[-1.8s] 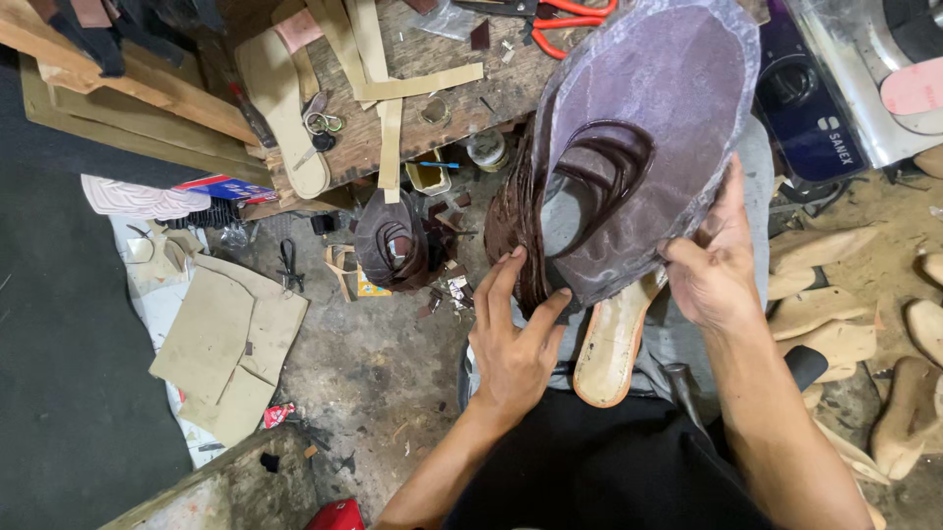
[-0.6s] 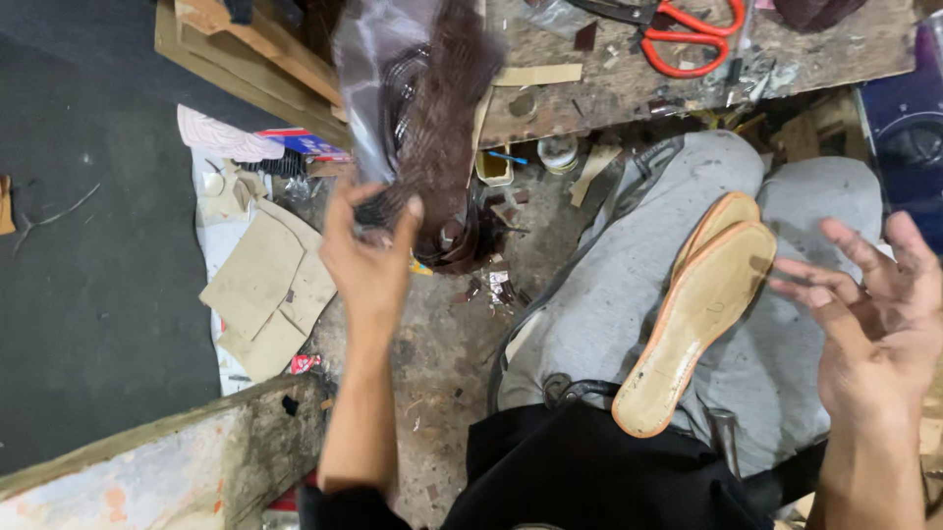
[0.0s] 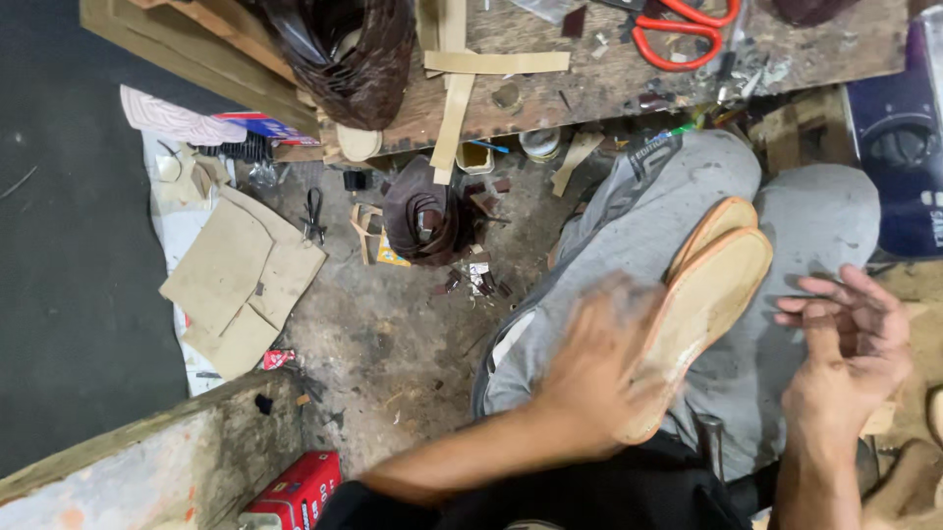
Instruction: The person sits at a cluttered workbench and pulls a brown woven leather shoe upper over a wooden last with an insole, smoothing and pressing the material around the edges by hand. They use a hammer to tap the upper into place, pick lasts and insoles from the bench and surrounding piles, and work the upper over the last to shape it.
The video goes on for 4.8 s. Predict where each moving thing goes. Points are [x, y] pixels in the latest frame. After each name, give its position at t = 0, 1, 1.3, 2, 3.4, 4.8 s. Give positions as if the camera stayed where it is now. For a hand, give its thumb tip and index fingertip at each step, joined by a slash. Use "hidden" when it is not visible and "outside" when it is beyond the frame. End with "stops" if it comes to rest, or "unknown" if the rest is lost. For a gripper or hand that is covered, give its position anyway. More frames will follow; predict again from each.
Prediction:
pair of tan insoles: [698, 306] [408, 212] stops
left hand: [645, 365]/[633, 272] [441, 229]/[430, 223] [459, 237]/[444, 215] [661, 274]/[681, 216] [611, 266]/[622, 218] unknown
right hand: [816, 297]/[848, 275] [809, 299]/[840, 280] [805, 294]/[827, 279] [787, 295]/[807, 267] [899, 128]/[926, 110] outside

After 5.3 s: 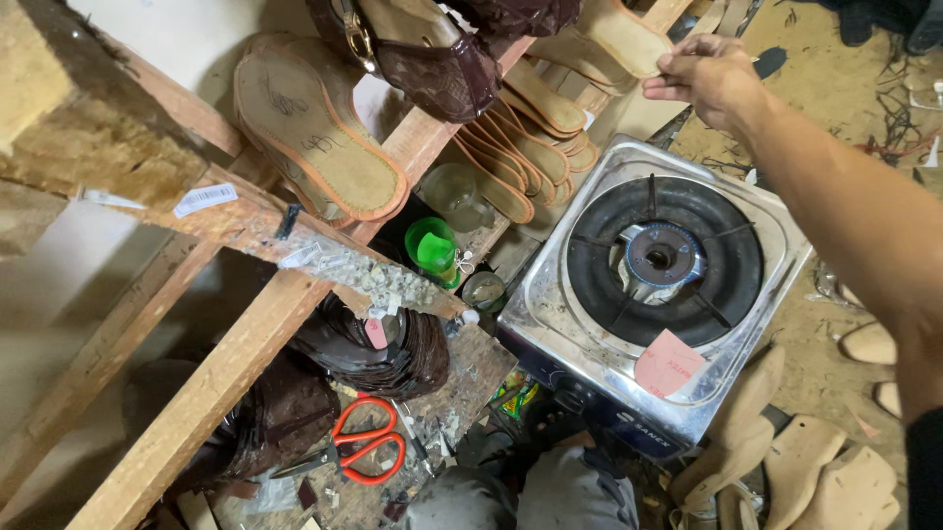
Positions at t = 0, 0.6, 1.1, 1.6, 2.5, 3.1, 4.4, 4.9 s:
tan insole with orange edge: [622, 37] [669, 339] outside outside outside outside outside outside
right hand: [656, 48]/[662, 45] [802, 474]/[790, 461] outside outside outside outside outside outside

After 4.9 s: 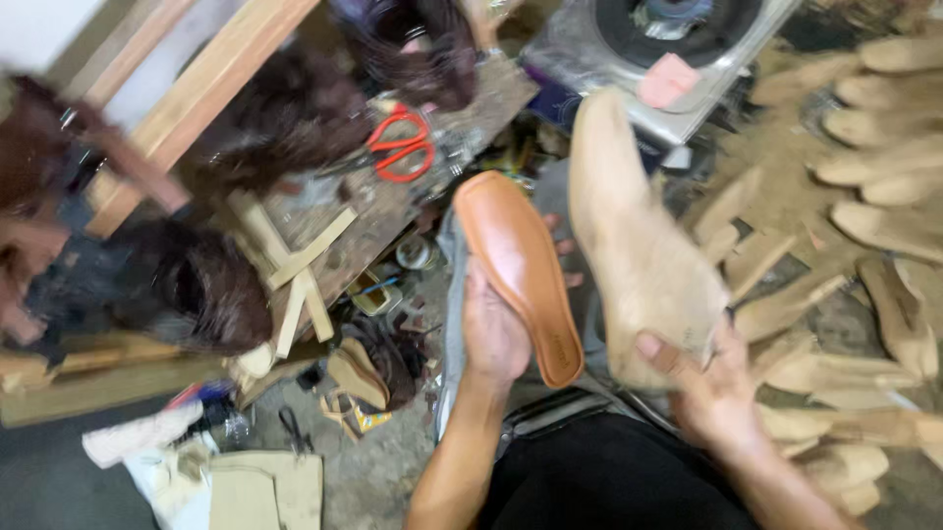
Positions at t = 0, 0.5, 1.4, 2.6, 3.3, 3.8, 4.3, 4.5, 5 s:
tan insole with orange edge: [519, 277] [462, 220] hidden [525, 228] [524, 230] [528, 248] stops
wooden shoe last: [641, 250] [528, 303] [479, 270] [534, 243] [532, 251] [532, 266] [537, 261] stops
left hand: [471, 261]/[521, 220] [510, 319]/[497, 220] [415, 234]/[475, 210] [586, 240]/[596, 181] [484, 270]/[451, 223] [492, 296]/[460, 256] stops
right hand: [645, 340]/[663, 278] [561, 393]/[589, 320] [571, 356]/[551, 291] [627, 265]/[595, 220] [598, 277]/[519, 236] [595, 202]/[558, 177] [478, 165]/[460, 158] [426, 181]/[413, 176] [382, 190]/[373, 180]

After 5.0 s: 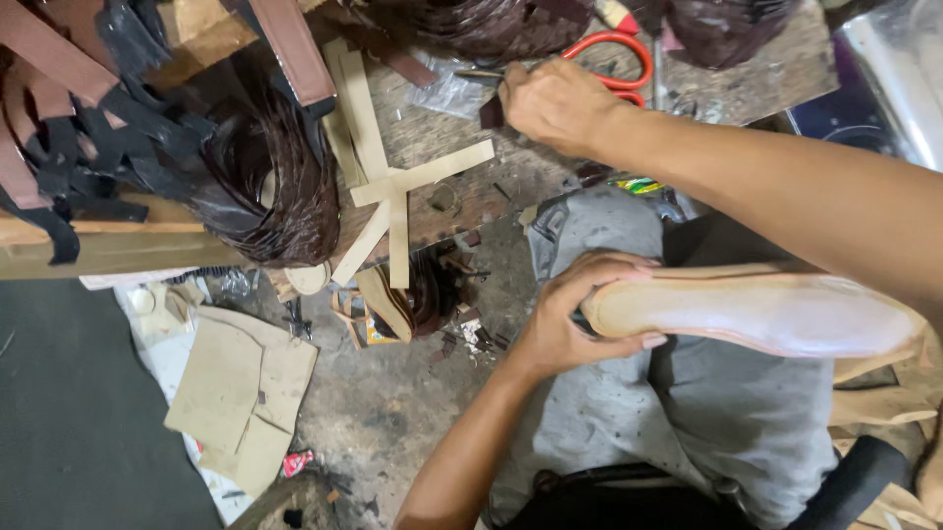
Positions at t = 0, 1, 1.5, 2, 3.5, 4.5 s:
tan insole with orange edge: [751, 312] [760, 280] [783, 288] [787, 272] [772, 285] [776, 247]
wooden shoe last: [748, 333] [746, 290] [760, 297] [766, 284] [752, 295] [758, 277]
black-handled hammer: [852, 486] [852, 486] [852, 486] [852, 486] [756, 338] [751, 511]
left hand: [654, 342]/[642, 273] [664, 304]/[650, 229] [662, 309]/[644, 235] [655, 296]/[642, 223] [656, 305]/[638, 237] [716, 267]/[812, 225]
right hand: [531, 110]/[525, 92] [669, 281]/[668, 262] [665, 256]/[671, 249] [654, 269]/[647, 245] [721, 370]/[734, 314] [798, 457]/[812, 462]

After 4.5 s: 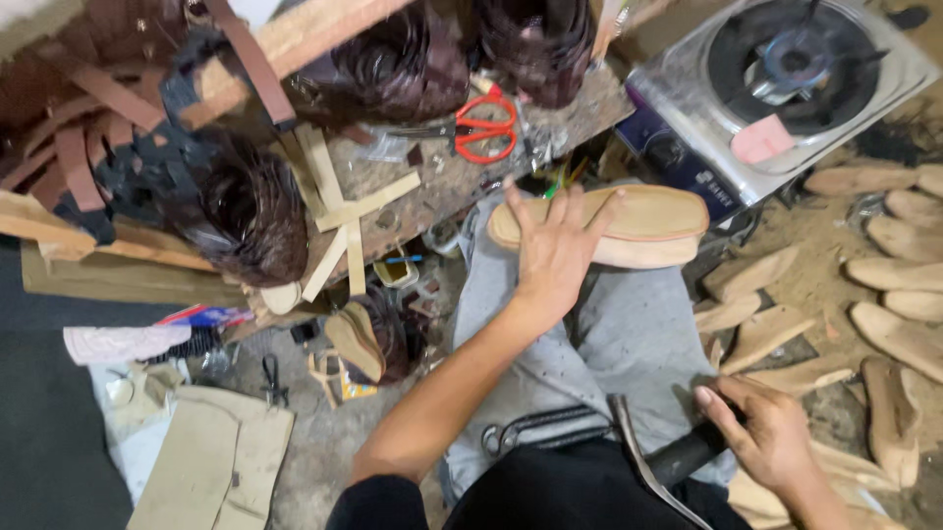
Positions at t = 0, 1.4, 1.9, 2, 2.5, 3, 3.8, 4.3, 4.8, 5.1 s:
tan insole with orange edge: [611, 215] [548, 256] [619, 341] hidden hidden hidden hidden hidden hidden hidden
wooden shoe last: [619, 247] [570, 346] [615, 398] [611, 349] [600, 246] stops
black-handled hammer: [681, 456] [625, 409] stops
left hand: [582, 239]/[624, 194] [576, 357]/[583, 250] [618, 395]/[618, 300] [567, 323]/[558, 248] [490, 253]/[493, 240] [513, 253]/[502, 234] [406, 269]/[391, 249] [379, 256]/[367, 237] [318, 260]/[303, 247] [307, 254]/[291, 241]
right hand: [699, 394]/[715, 400] [630, 409]/[668, 322] [643, 369]/[622, 326] [656, 316]/[651, 301] [685, 228]/[665, 244] [693, 227]/[701, 218] [691, 278]/[692, 276] [684, 278]/[686, 280] stops

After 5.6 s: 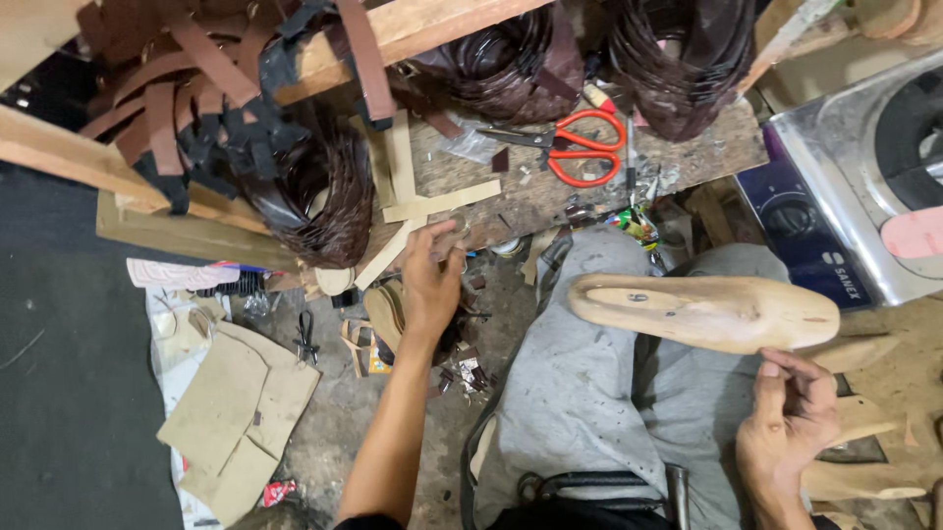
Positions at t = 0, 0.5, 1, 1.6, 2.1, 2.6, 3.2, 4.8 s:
stack of brown leather shoe uppers: [494, 66] [494, 66] [501, 64] [514, 64] [535, 70] [543, 78] [550, 87] [543, 82]
left hand: [459, 246]/[451, 224] [538, 116]/[516, 59] [549, 122]/[538, 68] [545, 122]/[537, 85] [548, 112]/[549, 73] [581, 133]/[581, 89] [569, 185]/[586, 124] unknown
right hand: [770, 365]/[771, 361] [762, 374]/[760, 367] [758, 387]/[756, 385] [752, 389]/[751, 388] [754, 389]/[753, 387] [754, 387]/[750, 385] [752, 386]/[752, 385] [755, 382]/[756, 376]

